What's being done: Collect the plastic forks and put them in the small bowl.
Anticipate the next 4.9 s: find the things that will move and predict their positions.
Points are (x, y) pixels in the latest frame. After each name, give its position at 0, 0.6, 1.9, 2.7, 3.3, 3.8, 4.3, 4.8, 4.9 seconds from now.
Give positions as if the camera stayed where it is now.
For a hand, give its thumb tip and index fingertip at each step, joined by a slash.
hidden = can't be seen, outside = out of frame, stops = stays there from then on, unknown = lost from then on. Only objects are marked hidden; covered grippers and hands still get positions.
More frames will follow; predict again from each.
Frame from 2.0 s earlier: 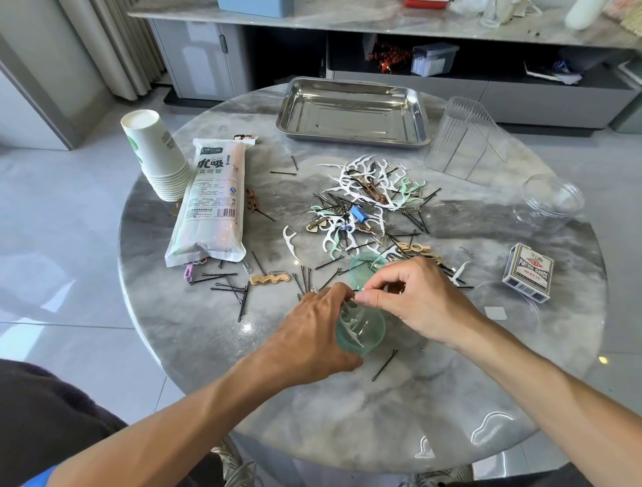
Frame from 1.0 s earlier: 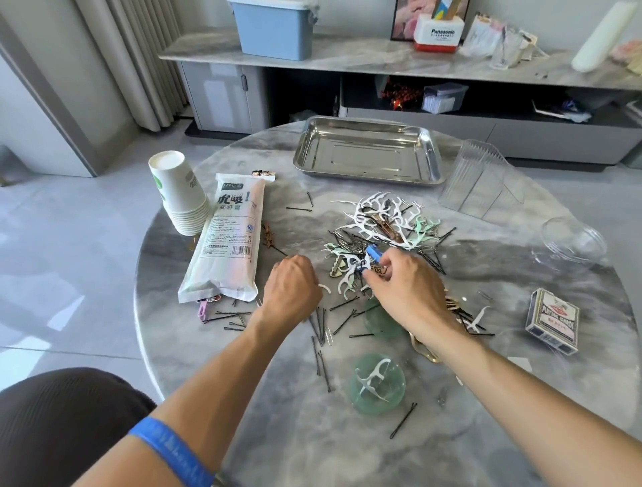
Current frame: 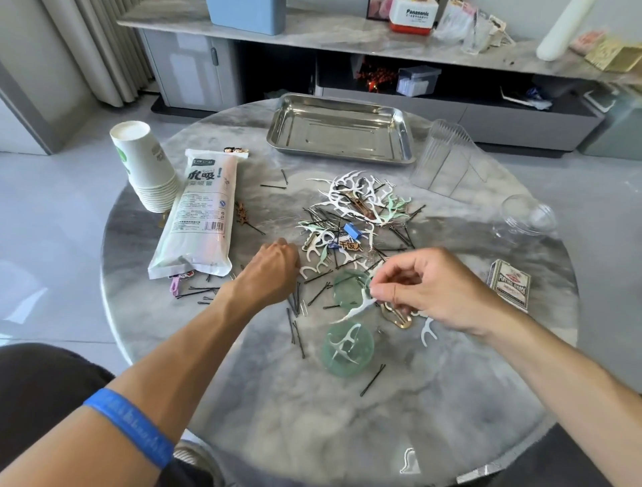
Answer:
white plastic floss pick: (307, 272) hidden (343, 338) (350, 321) (359, 267) (358, 341) hidden hidden hidden
white plastic floss pick: (358, 306) (353, 333) (354, 348) hidden hidden hidden hidden hidden hidden
left hand: (292, 264)/(295, 269) (297, 262)/(294, 264) (343, 341)/(347, 333) (340, 304)/(346, 307) (344, 255)/(346, 257) (318, 283)/(321, 286) (321, 245)/(301, 246) (308, 256)/(305, 259) (310, 254)/(305, 258)
right hand: (370, 297)/(372, 295) (355, 326)/(352, 312) (363, 321)/(369, 317) (360, 307)/(367, 296) (376, 283)/(377, 278) (358, 336)/(362, 323) (367, 262)/(364, 266) (346, 265)/(351, 264) (349, 262)/(353, 263)

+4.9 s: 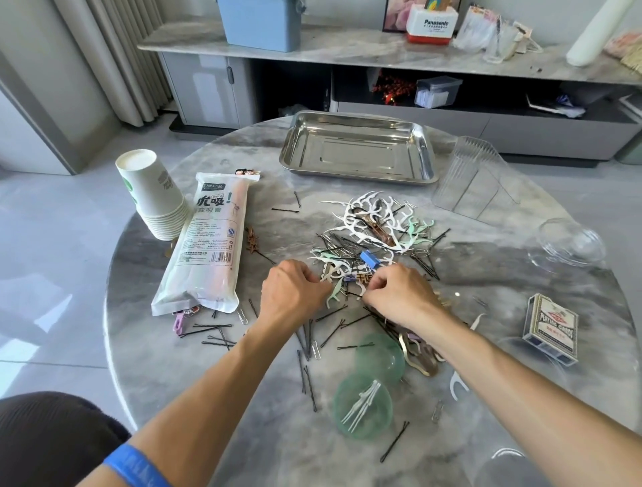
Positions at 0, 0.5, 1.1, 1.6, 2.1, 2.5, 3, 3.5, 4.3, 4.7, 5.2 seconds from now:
white plastic floss pick: (334, 280) (305, 264) (331, 290) (354, 377) (357, 404) hidden hidden hidden hidden hidden hidden
white plastic floss pick: hidden (332, 262) (389, 257) (391, 394) (370, 403) hidden hidden hidden hidden hidden hidden
white plastic floss pick: hidden hidden hidden hidden hidden hidden (386, 307) (379, 280) (343, 272) (334, 259) (348, 319)
white plastic floss pick: hidden hidden hidden hidden hidden hidden hidden hidden (353, 230) (387, 265) (371, 396)
left hand: (323, 287)/(317, 291) (294, 282)/(288, 278) (322, 296)/(337, 296) (348, 342)/(367, 348) (367, 370)/(373, 365) (353, 325)/(354, 332) (380, 305)/(386, 298) (368, 281)/(371, 282) (322, 266)/(319, 243) (352, 274)/(339, 256) (354, 297)/(344, 287)
right hand: (365, 295)/(370, 297) (334, 268)/(340, 260) (398, 273)/(392, 266) (388, 376)/(388, 375) (373, 398)/(374, 394) (404, 331)/(405, 331) (410, 305)/(397, 301) (391, 276)/(388, 271) (362, 239)/(364, 237) (380, 266)/(378, 245) (370, 383)/(372, 383)

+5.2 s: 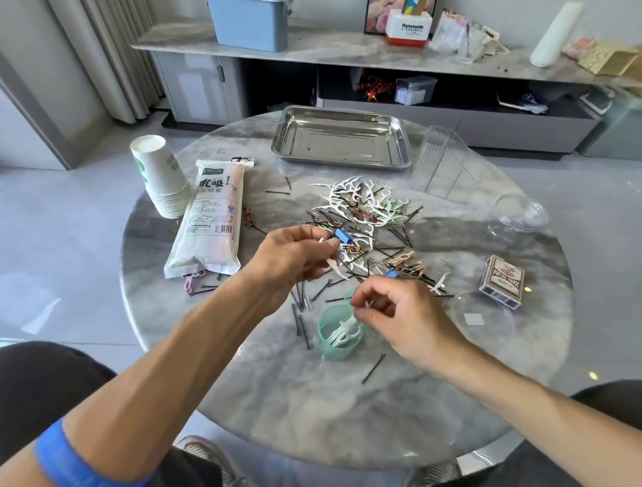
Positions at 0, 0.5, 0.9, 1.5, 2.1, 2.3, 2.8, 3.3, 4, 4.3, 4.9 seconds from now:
white plastic floss pick: (333, 263) (338, 250) (346, 286) (350, 319) (346, 323) (345, 328) hidden hidden hidden hidden hidden
white plastic floss pick: (352, 320) (342, 332) hidden hidden hidden hidden hidden hidden hidden hidden hidden
white plastic floss pick: (425, 320) (425, 320) (425, 320) (425, 320) (425, 320) (426, 313) (432, 311) (410, 245) (353, 228) (322, 236) (341, 288)
white plastic floss pick: (440, 282) (440, 282) (440, 282) (440, 282) (440, 282) (440, 282) hidden hidden (436, 269) (425, 271) (352, 318)
left hand: (338, 246)/(330, 238) (339, 258)/(343, 250) (349, 277)/(345, 277) (355, 295)/(353, 297) (347, 307)/(345, 310) (349, 300)/(350, 307) (338, 258)/(344, 259) (404, 241)/(408, 233) (359, 237)/(354, 245) (330, 239)/(337, 226) (345, 281)/(344, 284)
right hand: (351, 314)/(352, 309) (350, 317)/(351, 314) (357, 300)/(358, 300) (390, 260)/(393, 262) (413, 274)/(424, 286) (412, 319)/(439, 325) (432, 302)/(425, 304) (417, 234)/(419, 229) (427, 277)/(427, 274) (423, 280)/(403, 254) (353, 314)/(357, 307)

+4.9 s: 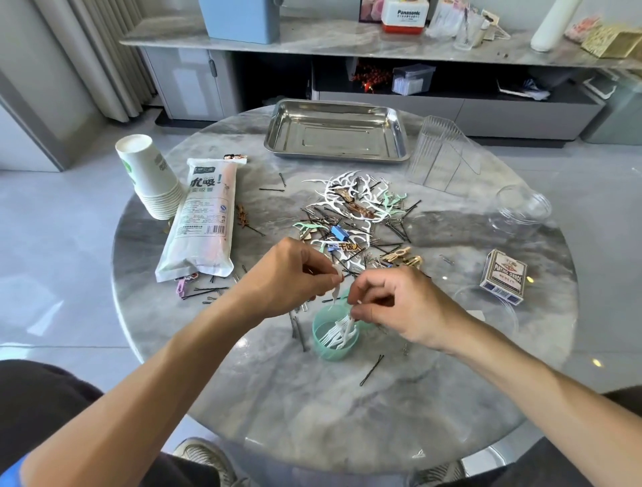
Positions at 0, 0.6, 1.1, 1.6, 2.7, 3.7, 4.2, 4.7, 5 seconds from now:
white plastic floss pick: (336, 289) (344, 317) hidden hidden hidden hidden hidden hidden hidden
white plastic floss pick: hidden hidden hidden (321, 182) (328, 190) (325, 254) (343, 301) (341, 330) hidden
white plastic floss pick: hidden hidden hidden (346, 175) (379, 184) (346, 322) (339, 334) hidden hidden
left hand: (339, 282)/(339, 286) (346, 310)/(346, 304) (316, 221)/(327, 224) (338, 204)/(327, 203) (329, 187)/(330, 191) (339, 273)/(340, 264) (349, 307)/(353, 297) (342, 308)/(354, 297) (348, 284)/(349, 278)
right hand: (349, 317)/(353, 309) (353, 306)/(359, 308) (364, 242)/(363, 243) (363, 178)/(343, 168) (378, 189)/(378, 185) (345, 322)/(351, 306) (364, 291)/(373, 287) (365, 292)/(371, 288) (366, 283)/(368, 282)

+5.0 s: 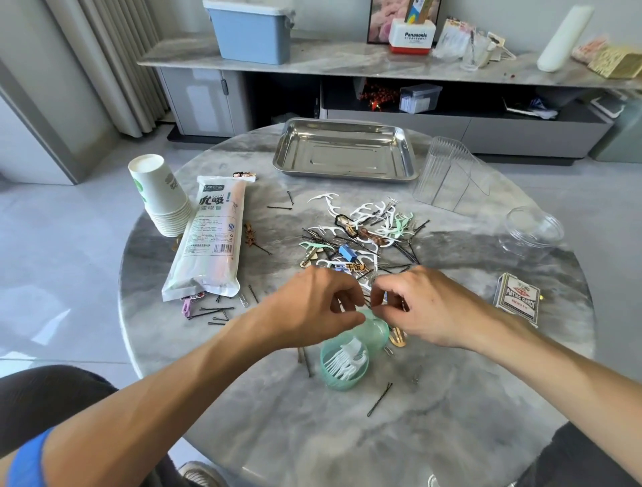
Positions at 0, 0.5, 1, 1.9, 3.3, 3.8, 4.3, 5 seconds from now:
white plastic floss pick: hidden (360, 206) (357, 215) (357, 227) (362, 345) (347, 359) hidden hidden
white plastic floss pick: hidden hidden hidden hidden (343, 302) (351, 334) (347, 367) hidden
left hand: (355, 308)/(356, 301) (333, 226)/(335, 220) (325, 224)/(329, 229) (321, 232)/(328, 229) (345, 305)/(332, 300) (358, 339)/(348, 330) (313, 223)/(323, 222) (333, 202)/(321, 198)
right hand: (373, 306)/(375, 305) (373, 213)/(354, 202) (358, 220)/(359, 215) (355, 249)/(348, 226) (362, 343)/(367, 340) (361, 343)/(362, 339) (373, 225)/(366, 223) (365, 227)/(370, 225)

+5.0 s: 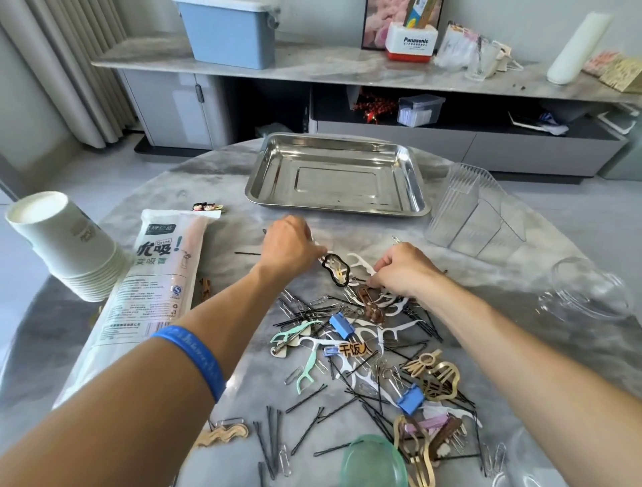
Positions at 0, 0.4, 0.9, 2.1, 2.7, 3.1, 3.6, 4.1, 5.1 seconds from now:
white plastic floss pick: (323, 251) (324, 252) (322, 253) outside outside hidden hidden hidden hidden
white plastic floss pick: (362, 263) (362, 257) (348, 250) outside outside hidden hidden hidden hidden
white plastic floss pick: hidden hidden hidden hidden hidden hidden (349, 261) (356, 272) (343, 302)
white plastic floss pick: hidden hidden hidden (323, 280) (323, 280) (323, 280) hidden hidden (279, 302)
left hand: (323, 246)/(308, 240) (307, 255)/(306, 252) (302, 257)/(302, 257) outside outside (302, 275)/(315, 275) (301, 256)/(301, 251) (301, 290)/(295, 285) (280, 305)/(280, 298)
right hand: (366, 282)/(371, 279) (363, 275)/(365, 276) (363, 267)/(363, 268) outside outside (374, 309)/(368, 307) (353, 265)/(355, 274) (355, 292)/(352, 278) (337, 317)/(335, 305)

